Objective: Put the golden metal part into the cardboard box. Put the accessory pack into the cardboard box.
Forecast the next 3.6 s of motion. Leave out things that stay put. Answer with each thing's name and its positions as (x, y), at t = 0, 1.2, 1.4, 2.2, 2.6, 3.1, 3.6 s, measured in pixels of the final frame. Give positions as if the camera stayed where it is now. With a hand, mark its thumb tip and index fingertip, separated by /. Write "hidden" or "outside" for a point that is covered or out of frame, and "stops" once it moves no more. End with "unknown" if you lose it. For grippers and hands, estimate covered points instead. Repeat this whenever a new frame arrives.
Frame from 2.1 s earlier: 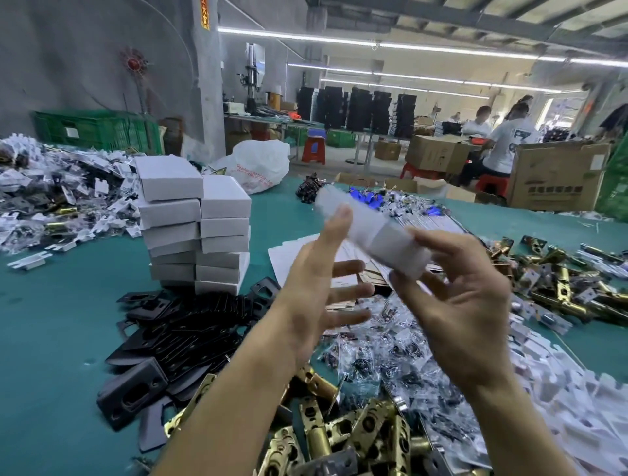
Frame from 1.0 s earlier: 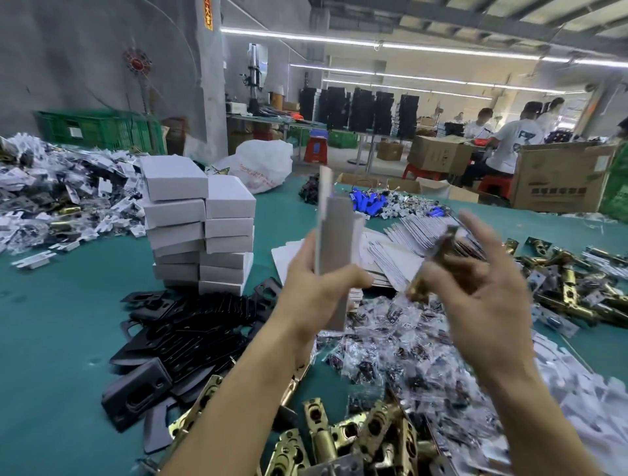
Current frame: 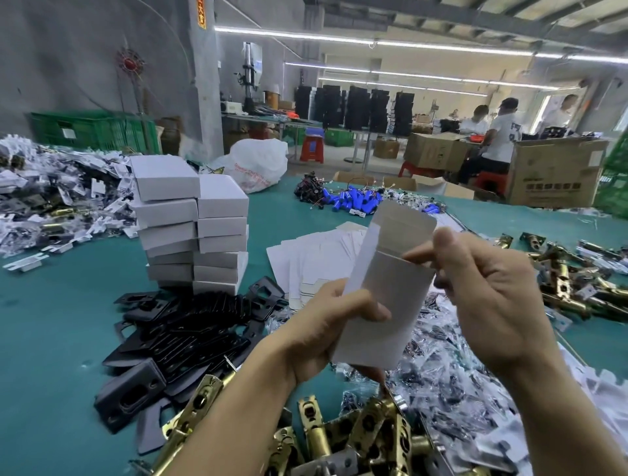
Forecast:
white cardboard box: (386, 299) (338, 249) (349, 254) (344, 259) (352, 271) (371, 275) (372, 276)
small white plastic part: hidden hidden hidden hidden (469, 284) (407, 233) (414, 235)
left hand: (389, 321)/(404, 303) (371, 271)/(366, 253) (386, 276)/(375, 262) (373, 280)/(365, 265) (388, 298)/(368, 277) (392, 314)/(386, 297) (388, 313)/(378, 291)
right hand: (439, 223)/(406, 256) (484, 351)/(464, 331) (487, 345)/(476, 311) (492, 343)/(482, 337) (457, 272)/(464, 274) (401, 239)/(412, 219) (408, 231)/(416, 236)

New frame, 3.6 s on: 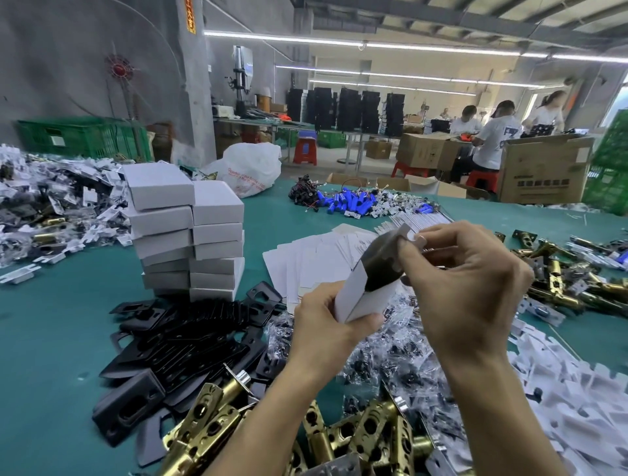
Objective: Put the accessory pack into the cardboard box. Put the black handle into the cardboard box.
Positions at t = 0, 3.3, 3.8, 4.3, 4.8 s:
white cardboard box: (369, 280) hidden hidden (337, 287) (348, 286)
black metal plate: hidden hidden hidden (356, 257) (382, 259)
right hand: (404, 235)/(412, 239) (194, 316)/(212, 315) (220, 317)/(231, 321) (366, 258)/(364, 242) (396, 256)/(394, 244)

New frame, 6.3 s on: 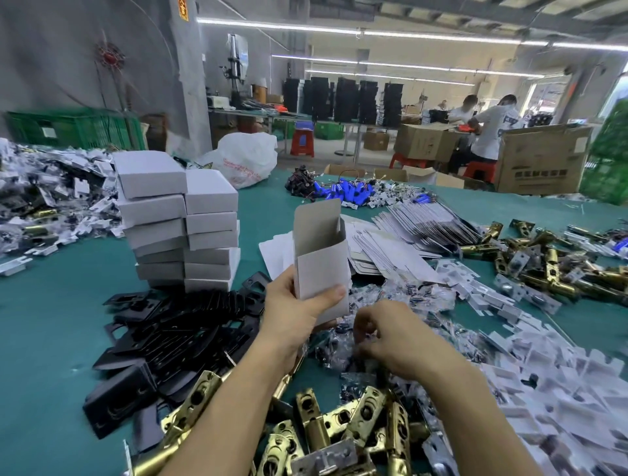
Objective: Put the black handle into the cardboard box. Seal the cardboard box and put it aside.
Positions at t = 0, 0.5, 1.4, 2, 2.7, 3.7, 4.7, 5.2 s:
white cardboard box: (322, 270) (353, 289) (355, 287) (359, 287) (368, 309) (358, 324) (356, 325) (351, 326)
clear bag of screws: (361, 345) (377, 250) (354, 271) hidden hidden hidden hidden hidden
left hand: (346, 292)/(328, 273) (371, 318)/(362, 294) (374, 321)/(368, 298) (372, 331)/(369, 304) (377, 318)/(362, 284) (366, 297)/(339, 282) (345, 280)/(351, 281) (355, 285)/(350, 283)
right hand: (356, 347)/(358, 342) (385, 239)/(389, 232) (360, 264)/(359, 277) (333, 304)/(337, 291) (375, 298)/(371, 291) (372, 284)/(371, 278) (381, 298)/(367, 280) (368, 294)/(363, 286)

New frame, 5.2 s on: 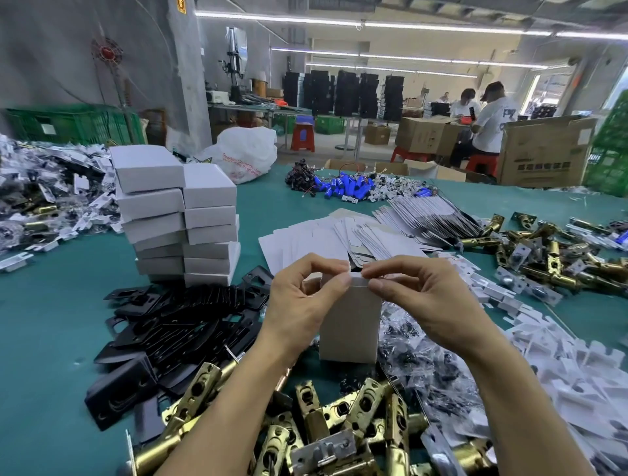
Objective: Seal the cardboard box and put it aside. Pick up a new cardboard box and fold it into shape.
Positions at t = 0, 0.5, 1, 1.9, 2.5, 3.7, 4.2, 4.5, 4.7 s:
white cardboard box: (350, 319) (355, 310) (303, 199) (340, 269) (345, 263) (205, 164) stops
white cardboard box: hidden hidden hidden hidden hidden (320, 242) (320, 244) (359, 208) (395, 214)
left hand: (354, 277)/(349, 276) (366, 295)/(345, 267) (304, 184)/(302, 212) (329, 261)/(320, 281) (334, 254)/(330, 281) (323, 243)/(307, 247) (318, 272)/(283, 261) (327, 260)/(314, 267) (350, 284)/(349, 284)
right hand: (368, 287)/(363, 278) (373, 285)/(363, 270) (360, 251)/(364, 217) (320, 332)/(363, 202) (334, 314)/(363, 197) (347, 290)/(347, 258) (348, 293)/(347, 263) (351, 282)/(364, 253) (337, 274)/(396, 204)

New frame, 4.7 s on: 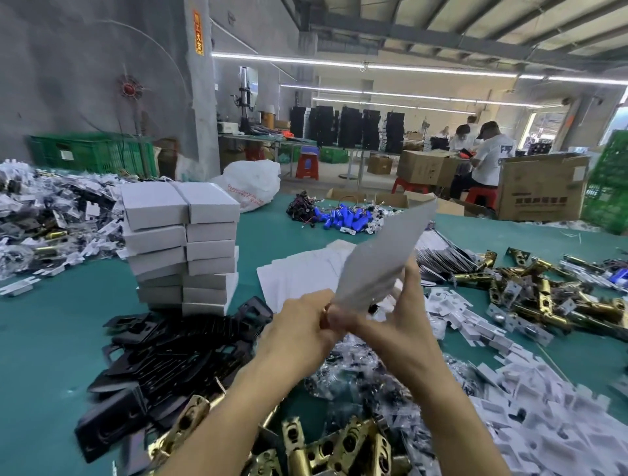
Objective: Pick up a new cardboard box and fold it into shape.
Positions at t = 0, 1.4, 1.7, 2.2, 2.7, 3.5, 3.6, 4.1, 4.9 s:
white cardboard box: (383, 255) (361, 300) (370, 301) (341, 307) (332, 317) (338, 316) (340, 317) (346, 324) (334, 315)
left hand: (340, 320)/(340, 320) (374, 356)/(360, 249) (383, 355)/(366, 256) (365, 333)/(342, 288) (370, 330)/(327, 282) (373, 338)/(329, 274) (373, 340)/(329, 271) (376, 348)/(339, 282) (371, 331)/(322, 279)
right hand: (325, 313)/(383, 246) (355, 282)/(359, 290) (377, 284)/(402, 271) (338, 308)/(335, 314) (349, 291)/(343, 284) (345, 300)/(346, 297) (348, 302)/(347, 299) (351, 301)/(346, 298) (342, 319)/(335, 290)

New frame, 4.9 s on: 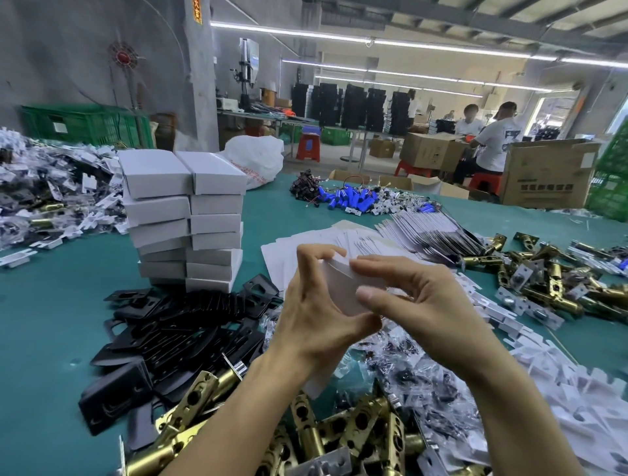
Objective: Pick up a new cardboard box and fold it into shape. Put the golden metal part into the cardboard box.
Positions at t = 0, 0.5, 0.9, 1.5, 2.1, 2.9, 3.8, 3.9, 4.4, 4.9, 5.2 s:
white cardboard box: (348, 292) (342, 284) (346, 297) (337, 311) (340, 257) (286, 242) (328, 275) (348, 292) (372, 323) (350, 295) (332, 270)
golden metal latch: hidden hidden hidden hidden hidden hidden (424, 259) (458, 235) (412, 253) hidden hidden
left hand: (387, 309)/(336, 254) (381, 289)/(338, 247) (379, 302)/(345, 253) (373, 296)/(346, 269) (326, 218)/(364, 259) (304, 236)/(309, 235) (347, 293)/(363, 263) (355, 312)/(385, 286) (381, 346)/(403, 322) (356, 312)/(390, 290) (342, 272)/(345, 265)
right hand: (357, 296)/(350, 265) (351, 282)/(354, 246) (372, 272)/(364, 261) (340, 294)/(339, 279) (347, 289)/(349, 248) (289, 371)/(257, 351) (426, 257)/(441, 223) (456, 228)/(500, 199) (404, 251)/(430, 213) (457, 242)/(443, 250) (447, 341)/(422, 333)

